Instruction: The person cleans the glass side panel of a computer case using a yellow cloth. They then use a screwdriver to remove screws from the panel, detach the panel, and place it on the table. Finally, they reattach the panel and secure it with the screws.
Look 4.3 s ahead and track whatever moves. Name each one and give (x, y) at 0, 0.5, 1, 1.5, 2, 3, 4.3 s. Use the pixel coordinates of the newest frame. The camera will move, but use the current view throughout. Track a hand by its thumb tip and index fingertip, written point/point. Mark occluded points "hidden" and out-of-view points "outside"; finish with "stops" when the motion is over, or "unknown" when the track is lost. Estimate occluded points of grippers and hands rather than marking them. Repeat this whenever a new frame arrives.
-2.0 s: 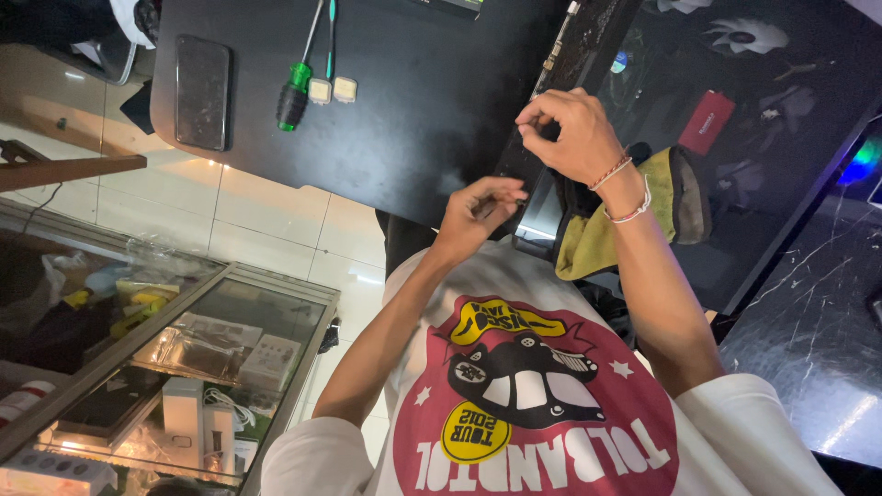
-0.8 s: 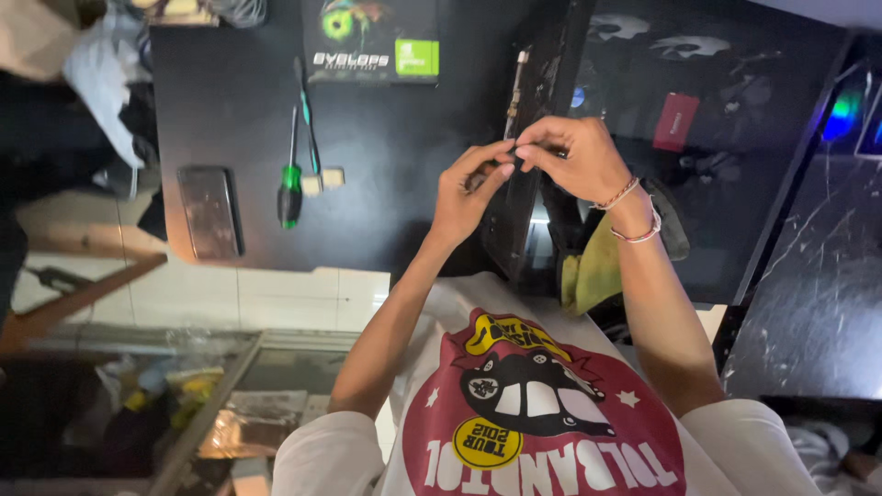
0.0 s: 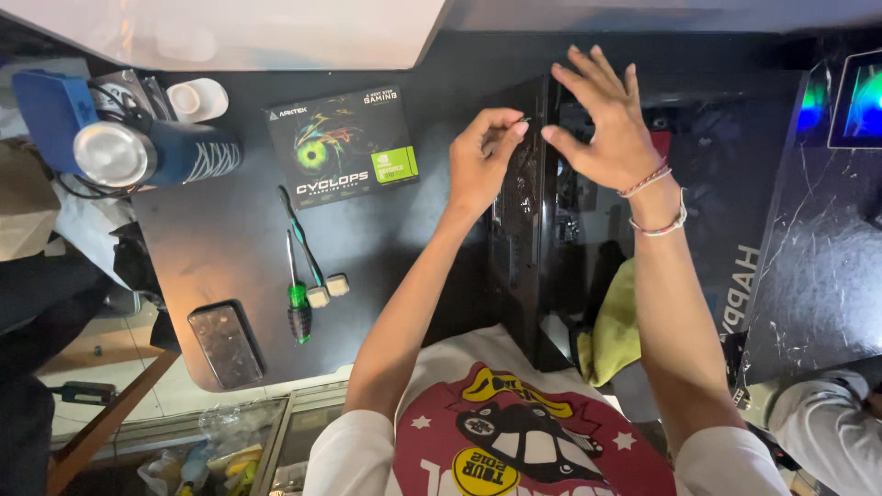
small thumbscrew: (525, 120) (532, 120) (537, 117) (541, 107) (540, 104) (541, 98) (541, 114)
left hand: (522, 127)/(520, 121) (529, 126)/(528, 120) (533, 123)/(534, 114) (539, 114)/(536, 98) (538, 111)/(534, 102) (542, 102)/(527, 121) (539, 118)/(532, 120)
right hand: (547, 130)/(553, 70) (558, 89)/(550, 77) (553, 93)/(549, 78) (557, 96)/(551, 78) (557, 96)/(551, 76) (557, 96)/(552, 77) (588, 89)/(552, 76)

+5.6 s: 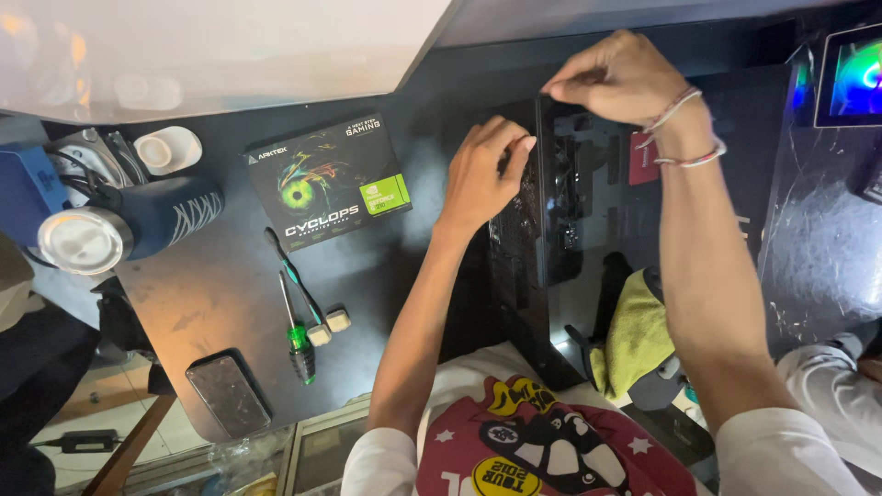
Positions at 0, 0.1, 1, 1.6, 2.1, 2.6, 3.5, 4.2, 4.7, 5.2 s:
yellow microfiber cloth: (637, 335) (637, 335) (637, 335) (656, 343) (673, 350) (691, 386) (668, 370) (601, 295) (695, 300) (712, 343)
left hand: (527, 139)/(521, 153) (524, 140)/(517, 140) (522, 135)/(511, 162) (532, 156)/(509, 183) (658, 314)/(672, 293) (724, 358)/(698, 367) (644, 372)/(644, 328) (593, 314)/(576, 284) (720, 370)/(716, 348) (596, 398)/(599, 394)
right hand: (552, 88)/(542, 92) (564, 83)/(547, 89) (556, 93)/(547, 94) (592, 129)/(584, 102) (677, 310)/(687, 285) (705, 343)/(713, 338) (726, 339)/(734, 322) (744, 351)/(740, 335) (726, 342)/(719, 336) (667, 365)/(665, 360)

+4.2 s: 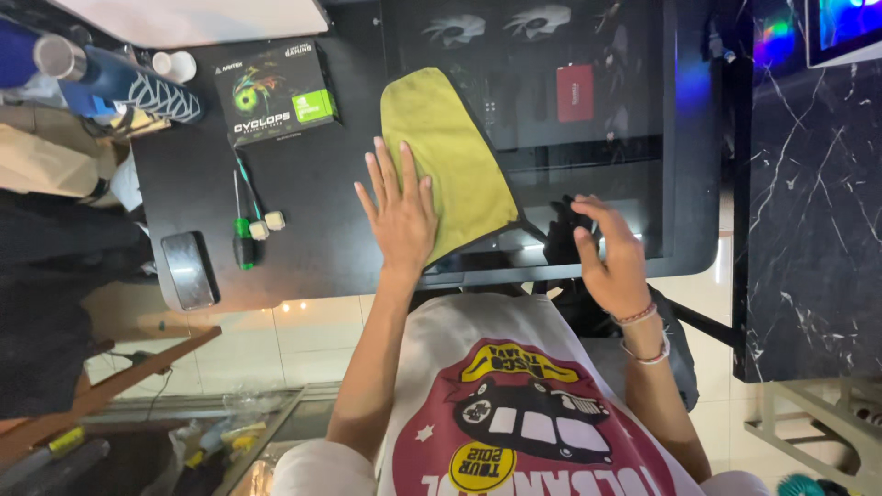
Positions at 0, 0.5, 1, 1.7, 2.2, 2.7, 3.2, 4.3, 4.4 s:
yellow microfiber cloth: (444, 168) (586, 214) (570, 239) (548, 235) (550, 239) (539, 240) (544, 239) (580, 238) (562, 238)
left hand: (426, 180)/(406, 145) (613, 295)/(613, 272) (424, 264)/(434, 267) (431, 229)/(426, 224) (430, 231)/(428, 225) (429, 232)/(429, 226) (435, 226)/(432, 222) stops
right hand: (580, 227)/(571, 206) (566, 222)/(560, 215) (521, 258)/(516, 250) (515, 235)/(502, 236) (528, 240)/(513, 244) (522, 235)/(505, 241) (537, 226)/(524, 232) (585, 232)/(576, 229) (558, 235)/(557, 226)

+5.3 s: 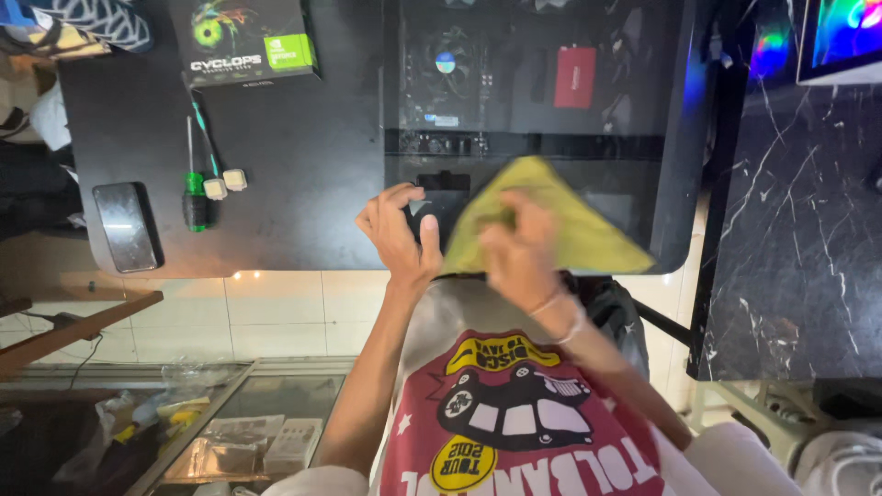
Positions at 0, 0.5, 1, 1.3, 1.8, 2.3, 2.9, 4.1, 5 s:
yellow microfiber cloth: (542, 223) (595, 162) (471, 69) (621, 30) (549, 173) (468, 186) (482, 204) (448, 11) (611, 96)
left hand: (431, 216)/(424, 195) (383, 179)/(379, 170) (363, 18)/(350, 9) (419, 31)/(414, 22) (374, 104)/(371, 92) (372, 219)/(375, 217) (383, 222)/(366, 208) outside (543, 37)/(536, 1)
right hand: (485, 235)/(485, 236) (585, 122)/(578, 93) (413, 35)/outside outside (514, 158)/(519, 110) (430, 195)/(406, 168) (465, 221)/(425, 224) outside (620, 34)/outside

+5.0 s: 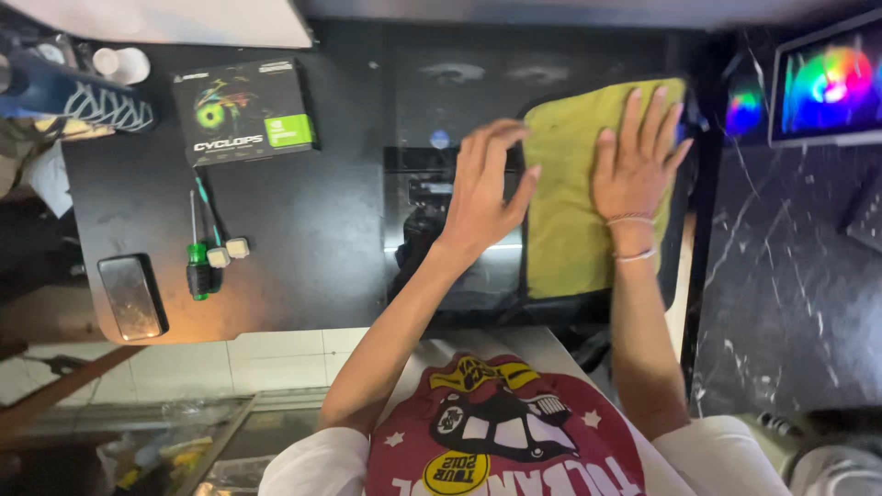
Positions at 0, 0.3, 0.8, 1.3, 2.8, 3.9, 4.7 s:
yellow microfiber cloth: (599, 186) (559, 259) (478, 277) (570, 296) (539, 293) (378, 321) (277, 296)
left hand: (536, 165)/(529, 134) (610, 293)/(615, 250) (497, 330)/(469, 280) (493, 397)/(502, 394) (524, 360)/(527, 355) (312, 356)/(272, 330) (212, 308)/(190, 290)
right hand: (606, 134)/(637, 92) (569, 240)/(586, 202) (457, 298)/(454, 255) (551, 334)/(574, 287) (485, 308)/(506, 263) (300, 317)/(284, 325) (271, 266)/(237, 255)

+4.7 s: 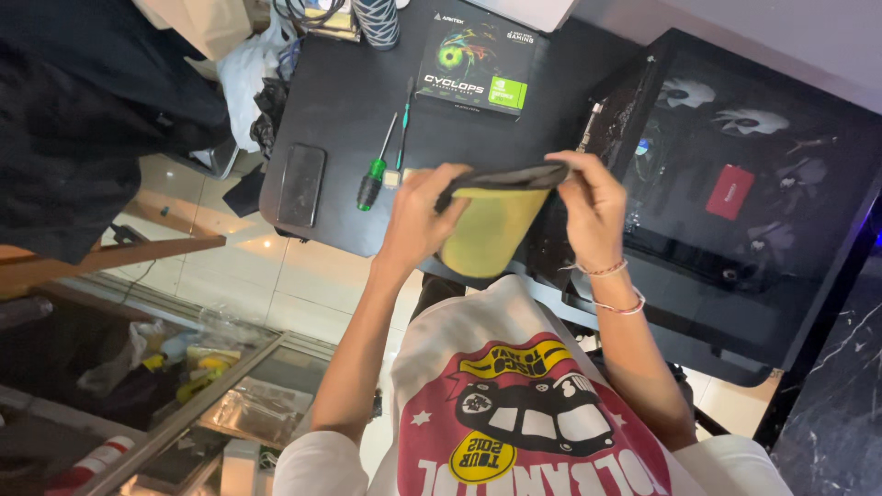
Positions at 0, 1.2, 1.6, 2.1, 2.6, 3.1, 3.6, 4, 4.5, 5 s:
yellow microfiber cloth: (493, 218) (460, 210) (472, 200) stops
black computer case with glass side panel: (717, 200) (717, 200) (717, 200) (717, 200) (717, 200) (717, 200) (707, 207) stops
left hand: (466, 201)/(472, 176) (428, 224)/(419, 211) (451, 209)/(446, 213) (606, 219)/(607, 235) (713, 278)/(716, 283) (652, 245)/(614, 204) (640, 229)/(609, 200) (642, 207)/(605, 188) (629, 184)/(594, 186) (605, 178)/(580, 184)
right hand: (563, 178)/(548, 157) (459, 223)/(464, 223) (464, 218)/(469, 223) (606, 242)/(611, 228) (748, 321)/(762, 314) (850, 301)/(866, 275) (876, 302)/(846, 273) (855, 299)/(837, 275) (861, 295)/(839, 274) (843, 276)/(879, 262)

